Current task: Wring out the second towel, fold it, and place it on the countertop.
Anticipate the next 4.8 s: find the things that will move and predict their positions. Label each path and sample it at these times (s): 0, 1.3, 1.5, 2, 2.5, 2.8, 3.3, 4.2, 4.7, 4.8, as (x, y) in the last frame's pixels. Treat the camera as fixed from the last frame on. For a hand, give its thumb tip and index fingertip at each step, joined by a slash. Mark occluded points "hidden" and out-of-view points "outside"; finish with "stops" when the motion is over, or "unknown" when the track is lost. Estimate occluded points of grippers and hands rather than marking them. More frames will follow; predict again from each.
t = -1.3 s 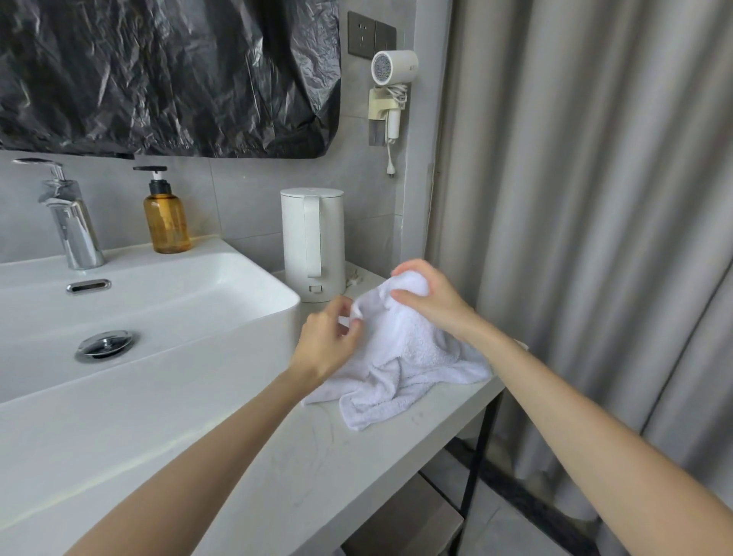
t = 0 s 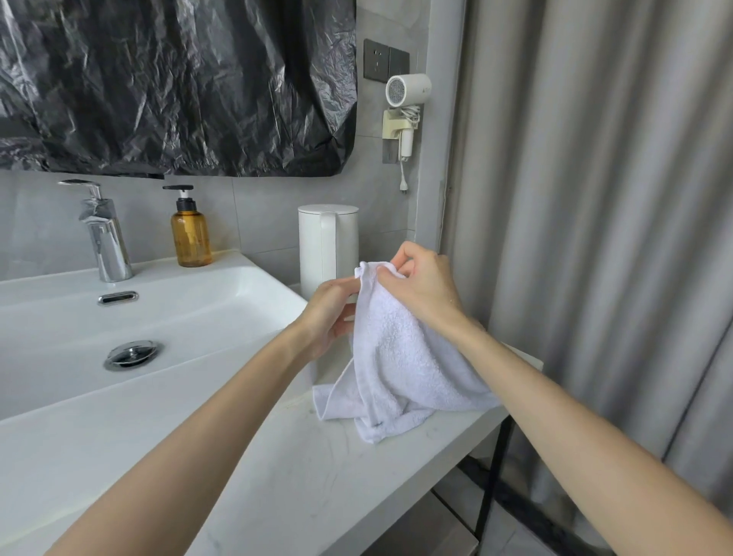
white towel: (399, 361) (378, 289) (400, 240) (414, 291) (398, 334) (410, 331) (393, 343) (374, 318) (414, 223) (414, 234)
left hand: (375, 280)/(385, 291) (307, 137)/(323, 154) (288, 83)/(311, 107) (302, 138)/(304, 154) (351, 199)/(367, 225) (403, 216)/(417, 232) (383, 228)/(390, 249) (336, 188)/(348, 209) (361, 62)/(368, 76) (363, 88)/(370, 98)
right hand: (384, 268)/(396, 277) (485, 256)/(504, 232) (578, 167)/(561, 127) (545, 167)/(536, 169) (508, 215)/(486, 213) (438, 230)/(446, 193) (422, 267)/(407, 259) (438, 227)/(436, 220) (497, 75)/(477, 82) (484, 100)/(468, 102)

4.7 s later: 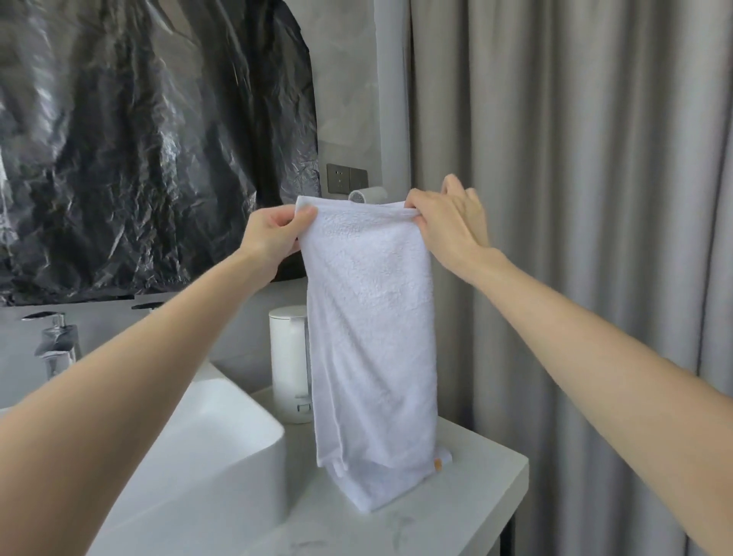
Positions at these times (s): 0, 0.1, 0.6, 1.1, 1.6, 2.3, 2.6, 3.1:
white towel: (371, 338) (374, 346) (356, 327) (398, 423) (379, 444) (373, 428) (383, 448) (375, 454)
left hand: (313, 205)/(321, 214) (318, 222)/(324, 229) (338, 287)/(331, 276) (370, 383)/(363, 384) (337, 418)/(322, 406) (368, 449)/(351, 461) (375, 445)/(376, 441) (377, 459)/(354, 431)
right hand: (429, 208)/(414, 213) (423, 224)/(410, 225) (422, 286)/(408, 285) (443, 371)/(434, 370) (391, 400)/(377, 383) (403, 397)/(403, 394) (416, 423)/(412, 406) (371, 430)/(364, 415)

